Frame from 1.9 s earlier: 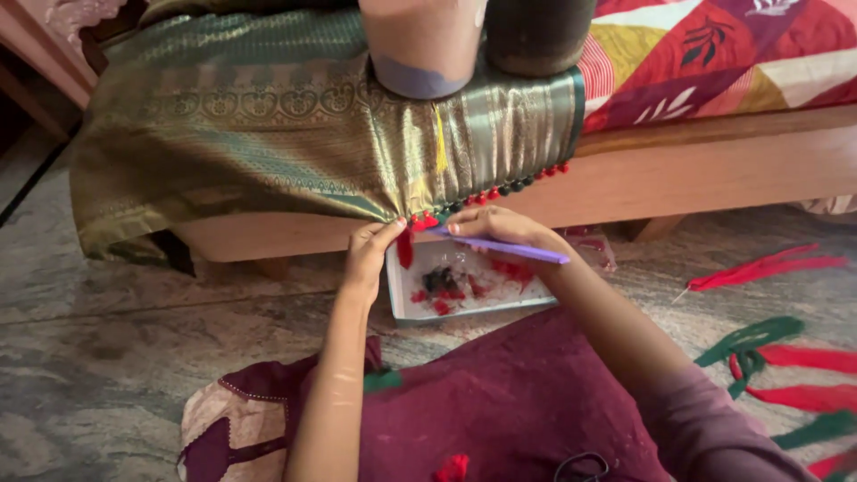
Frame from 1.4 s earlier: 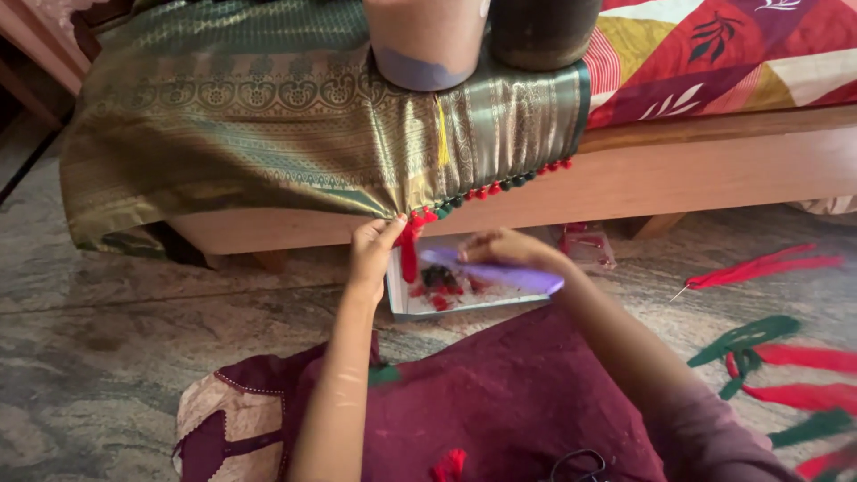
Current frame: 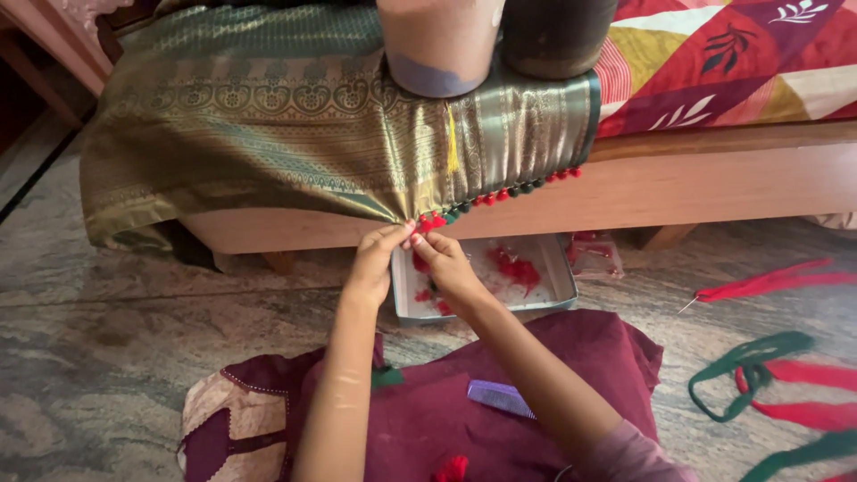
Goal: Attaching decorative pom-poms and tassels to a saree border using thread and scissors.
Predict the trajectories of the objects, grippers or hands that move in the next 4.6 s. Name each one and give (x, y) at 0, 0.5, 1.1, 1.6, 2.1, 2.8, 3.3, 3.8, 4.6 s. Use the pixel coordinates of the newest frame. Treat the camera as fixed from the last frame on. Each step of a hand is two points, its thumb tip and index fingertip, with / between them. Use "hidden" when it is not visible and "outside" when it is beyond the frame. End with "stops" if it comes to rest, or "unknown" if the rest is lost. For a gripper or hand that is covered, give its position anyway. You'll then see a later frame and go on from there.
red thread bundle with needle: (419, 261) (418, 259) (417, 264) (412, 264) (410, 256) (405, 257) stops
right hand: (416, 236)/(406, 247) (440, 235)/(435, 227) (460, 126)/(461, 124) (442, 131)/(453, 135) (445, 140)/(448, 143) (456, 350)/(456, 332) unknown

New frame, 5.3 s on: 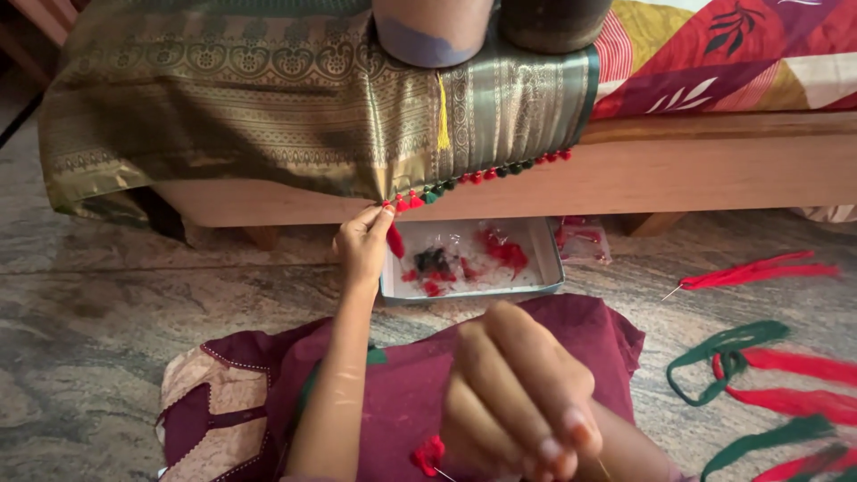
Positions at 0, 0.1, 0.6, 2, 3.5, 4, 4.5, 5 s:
red thread bundle with needle: (395, 240) (394, 239) (397, 242) (408, 247) hidden (413, 251) (410, 245) (410, 245)
thin gold thread strand: (601, 466) (593, 453) hidden (407, 213) hidden (405, 216) stops
left hand: (388, 209)/(391, 206) (387, 209)/(390, 207) (391, 209)/(391, 206) (402, 218)/(413, 217) (406, 221)/(405, 219) stops
right hand: (598, 448)/(587, 440) (592, 419)/(582, 411) (634, 346)/(628, 335) (415, 213)/(412, 204) (374, 200)/(379, 196) (413, 208)/(406, 207) (422, 221)/(418, 218) (394, 199)/(394, 200)

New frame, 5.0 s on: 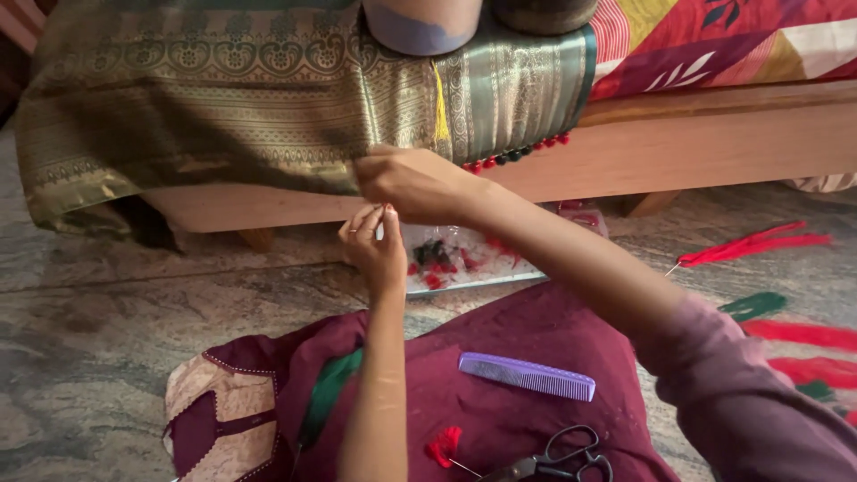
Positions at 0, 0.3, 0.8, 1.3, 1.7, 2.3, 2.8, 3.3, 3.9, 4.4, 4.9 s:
left hand: (388, 212)/(390, 209) (390, 212)/(386, 211) (388, 210)/(396, 207) (381, 214)/(386, 210) (385, 213)/(384, 212) (387, 211)/(394, 209) (389, 207)/(384, 212) (387, 206)/(392, 212) (391, 202)/(398, 204) (381, 203)/(382, 193) (386, 197)/(390, 193)
right hand: (380, 193)/(380, 194) (354, 188)/(358, 183) (397, 213)/(390, 203) (404, 207)/(398, 203) (353, 186)/(362, 186) (395, 214)/(388, 203) (399, 208)/(390, 200) (403, 210)/(401, 205) (399, 193)/(394, 195) stops

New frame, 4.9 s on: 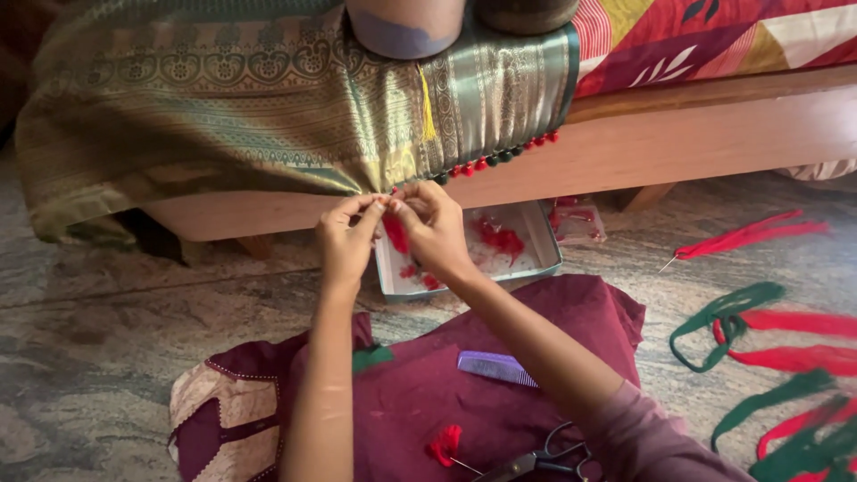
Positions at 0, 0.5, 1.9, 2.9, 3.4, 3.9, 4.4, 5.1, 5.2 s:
thin gold thread strand: (386, 199) hidden (382, 200) (382, 198) (381, 197) (373, 185) (381, 183) (376, 217) (376, 218)
left hand: (382, 203)/(386, 199) (382, 204)/(378, 202) (369, 197)/(375, 201) (379, 201)/(366, 199) (374, 199)/(371, 198) (353, 181)/(373, 184) (363, 169)/(373, 199) (372, 214)/(377, 220) (373, 217)/(379, 222)
right hand: (395, 202)/(393, 200) (396, 206)/(388, 194) (402, 204)/(400, 200) (385, 195)/(387, 188) (390, 203)/(388, 198) (404, 170)/(405, 173) (393, 183)/(394, 179) (383, 223)/(385, 222) (382, 228)/(386, 227)

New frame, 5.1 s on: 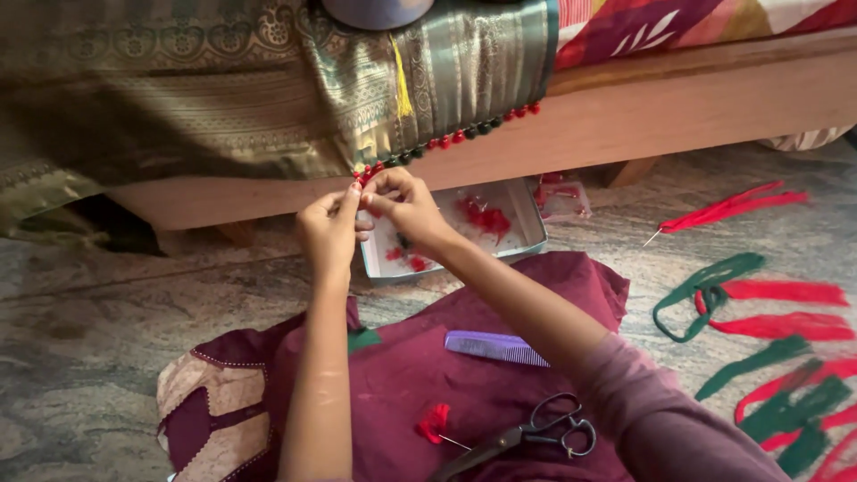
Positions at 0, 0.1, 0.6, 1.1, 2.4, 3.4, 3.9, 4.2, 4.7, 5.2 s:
black-handled scissors: (518, 435) (518, 435) (518, 435) (520, 431) (475, 265) (459, 247) (458, 242) (457, 241) (468, 249) (496, 236)
red thread bundle with needle: (368, 205) (372, 207) (385, 217) (385, 217) (385, 217) (385, 217) (385, 217) (385, 217) (385, 217) (368, 226)
left hand: (354, 187)/(360, 194) (356, 190)/(362, 196) (367, 193)/(367, 195) (351, 191)/(351, 196) (348, 196)/(351, 196) (342, 202)/(342, 203) (343, 199)/(343, 201) (341, 201)/(341, 203) (352, 201)/(346, 196) (341, 186)/(343, 185)
right hand: (367, 196)/(368, 195) (366, 201)/(370, 200) (429, 312)/(430, 313) (524, 424)/(528, 405) (509, 295)/(514, 296) (478, 274)/(486, 282) (483, 267)/(494, 275) (478, 269)/(484, 276) (493, 276)/(506, 284) (520, 264)/(531, 271)

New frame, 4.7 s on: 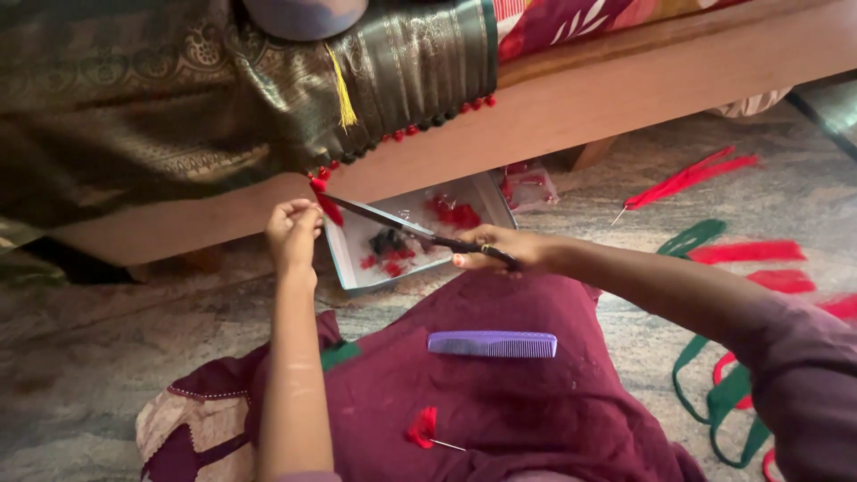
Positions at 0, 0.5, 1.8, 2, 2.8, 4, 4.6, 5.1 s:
black-handled scissors: (418, 233) (442, 217) (411, 179) (403, 180) (394, 190) (491, 298) (477, 376) (477, 376)
red thread bundle with needle: (329, 208) (322, 225) (345, 233) (344, 231) (340, 240) (324, 236) (352, 242) (357, 392)
left hand: (313, 207)/(307, 203) (300, 194)/(302, 192) (329, 204)/(344, 201) (331, 206)/(344, 202) (329, 207)/(343, 206) (307, 212)/(319, 208) (330, 221)/(340, 217) (328, 220)/(331, 217)
right hand: (454, 260)/(470, 267) (478, 245)/(492, 252) (472, 189)/(478, 171) (470, 183)/(466, 174) (457, 212)/(470, 178) (503, 331)/(517, 314) (380, 295)/(385, 257) (365, 370)/(353, 382)

